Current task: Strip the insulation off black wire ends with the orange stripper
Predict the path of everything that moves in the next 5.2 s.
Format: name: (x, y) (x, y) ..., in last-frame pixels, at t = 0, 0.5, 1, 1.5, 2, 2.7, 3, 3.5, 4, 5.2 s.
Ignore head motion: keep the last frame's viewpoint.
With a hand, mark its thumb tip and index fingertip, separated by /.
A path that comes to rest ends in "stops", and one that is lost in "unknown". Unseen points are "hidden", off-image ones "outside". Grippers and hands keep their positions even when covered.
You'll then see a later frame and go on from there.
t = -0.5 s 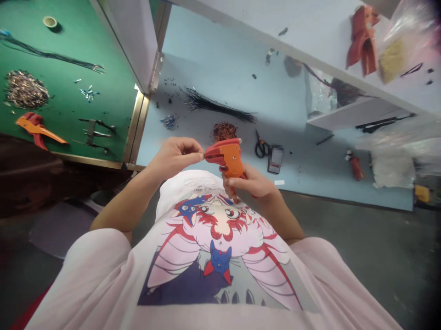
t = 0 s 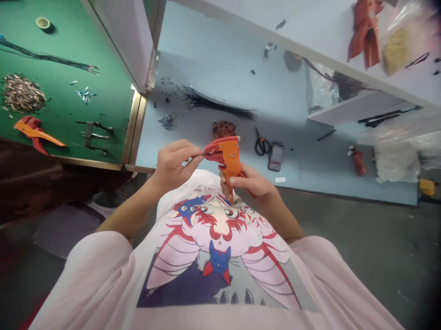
orange and red wire stripper: (230, 162) (228, 164) (229, 164) (226, 165) (224, 165) (212, 157) (203, 158) (201, 158) (204, 159) (216, 157)
single thin black wire: (200, 156) (199, 158) (199, 157) (197, 159) (197, 162) (192, 159) (190, 166) (200, 165) (175, 151) (193, 145)
left hand: (201, 157)/(203, 159) (200, 159)/(199, 164) (197, 159)/(199, 161) (198, 162)/(196, 165) (198, 163)/(196, 164) (189, 161)/(191, 163) (189, 165)/(192, 168) (194, 169)/(197, 170) (177, 155)/(175, 153) (192, 147)/(193, 147)
right hand: (228, 182)/(225, 184) (226, 185)/(224, 185) (224, 182)/(230, 191) (226, 186)/(222, 187) (220, 183)/(228, 190) (215, 165)/(215, 158) (205, 162)/(205, 156) (208, 163)/(208, 169) (206, 167)/(210, 157) (218, 167)/(207, 165)

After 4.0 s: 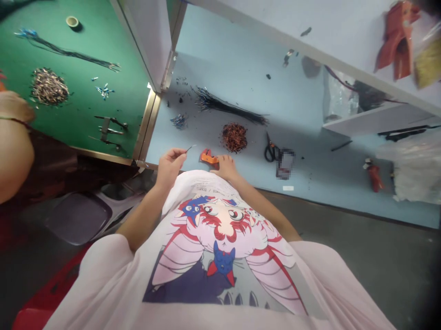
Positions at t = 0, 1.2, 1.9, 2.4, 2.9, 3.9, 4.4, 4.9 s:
orange and red wire stripper: (212, 160) (227, 161) (227, 159) (230, 163) (231, 164) (231, 163) (226, 154) (225, 148)
single thin black wire: (186, 151) (205, 147) (213, 156) (216, 160) (215, 163) (214, 163) (214, 153) (198, 145)
left hand: (187, 155)/(185, 154) (204, 149)/(205, 150) (214, 158)/(211, 158) (222, 161)/(218, 162) (223, 165)/(222, 164) (218, 165)/(220, 164) (217, 154)/(216, 154) (200, 148)/(199, 149)
right hand: (213, 169)/(217, 159) (229, 171)/(217, 168) (229, 172)/(220, 167) (235, 177)/(224, 172) (234, 177)/(224, 176) (232, 173)/(224, 176) (221, 154)/(220, 164) (221, 159)/(225, 156)

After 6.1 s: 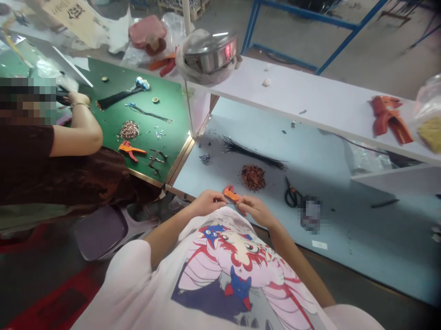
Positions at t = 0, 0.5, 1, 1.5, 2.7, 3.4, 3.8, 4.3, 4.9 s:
orange and red wire stripper: (232, 195) (232, 195) (232, 195) (232, 195) (232, 195) (234, 197) (236, 195) (257, 177) (259, 186)
single thin black wire: (229, 203) (228, 204) (225, 206) (229, 215) (229, 194) (221, 183) (222, 182) (234, 169) (236, 171)
left hand: (227, 204)/(227, 206) (212, 204)/(212, 206) (197, 211)/(196, 211) (199, 234)/(197, 236) (229, 195)/(229, 196) (223, 185)/(222, 187) (224, 182)/(224, 182) (232, 173)/(231, 172) (232, 173)/(234, 172)
right hand: (237, 204)/(239, 210) (254, 205)/(256, 212) (266, 204)/(266, 207) (265, 201)/(266, 204) (231, 196)/(235, 202) (235, 206)/(240, 200) (239, 203)/(242, 197) (260, 193)/(247, 181) (258, 199)/(245, 195)

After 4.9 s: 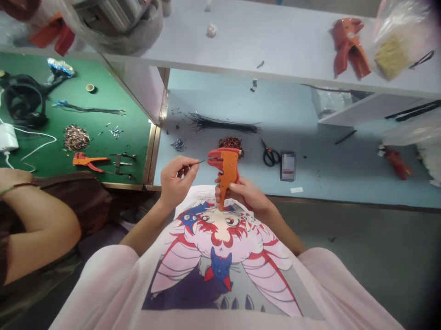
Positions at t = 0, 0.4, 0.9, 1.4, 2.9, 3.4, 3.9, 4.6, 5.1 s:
left hand: (196, 166)/(199, 164) (202, 169)/(205, 167) (203, 170)/(206, 170) (201, 170)/(204, 170) (206, 169)/(208, 169) (204, 169)/(204, 168) stops
right hand: (228, 184)/(218, 182) (231, 191)/(219, 188) (229, 191)/(219, 190) (228, 190)/(222, 194) (233, 191)/(227, 198) (227, 189)/(225, 198) (226, 188)/(228, 199) (231, 189)/(224, 194) (229, 187)/(226, 196)

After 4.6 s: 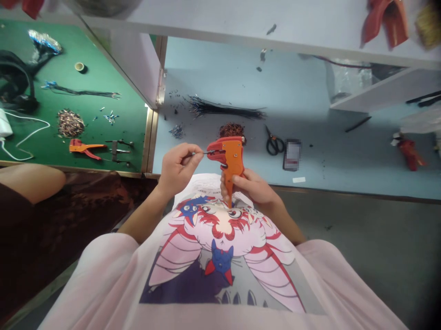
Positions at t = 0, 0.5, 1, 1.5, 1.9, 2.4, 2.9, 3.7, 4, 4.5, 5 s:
orange and red wire stripper: (232, 162) (231, 162) (232, 162) (233, 164) (234, 161) (235, 163) (233, 162) (234, 162) (230, 153) (208, 165) (215, 165)
single thin black wire: (203, 153) (203, 153) (203, 153) (203, 156) (202, 153) (202, 157) (201, 156) (202, 154) (197, 151) (200, 158) (216, 161)
left hand: (201, 154)/(202, 157) (201, 154)/(201, 156) (201, 156)/(202, 158) (200, 159)/(204, 161) (198, 158)/(203, 156) (198, 159)/(202, 161) (197, 159)/(199, 160) (198, 156)/(201, 157) (193, 155)/(196, 157) (193, 161)/(196, 164) (204, 166)/(206, 168)
right hand: (231, 177)/(223, 182) (229, 175)/(226, 185) (231, 178)/(225, 185) (231, 180)/(226, 187) (229, 177)/(231, 187) (235, 182)/(227, 187) (232, 179)/(227, 186) (235, 178)/(227, 182) (224, 165)/(225, 159) (212, 160)/(211, 153) (240, 155)/(237, 159)

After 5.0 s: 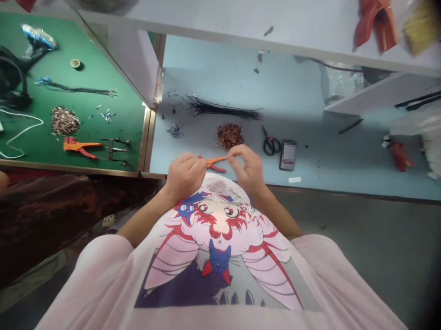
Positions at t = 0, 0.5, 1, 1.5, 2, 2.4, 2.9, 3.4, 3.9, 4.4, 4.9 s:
orange and red wire stripper: (213, 163) (213, 163) (209, 163) (220, 152) (243, 151) (240, 158) stops
single thin black wire: (214, 159) (195, 157) (195, 152) (189, 144) (204, 145) (205, 145) (208, 148) (208, 147) (208, 149) (208, 149) (208, 152)
left hand: (202, 164)/(203, 166) (192, 160)/(193, 162) (191, 155)/(192, 156) (188, 149)/(188, 149) (202, 149)/(202, 148) (201, 149)/(204, 148) (205, 151)/(207, 152) (206, 151)/(207, 152) (206, 152)/(207, 153) stops
right hand: (237, 153)/(235, 157) (239, 143)/(239, 147) (213, 171)/(212, 160) (225, 165)/(220, 161) (235, 167)/(223, 165) (235, 178)/(223, 174) (236, 184)/(223, 180) (234, 182)/(224, 180) stops

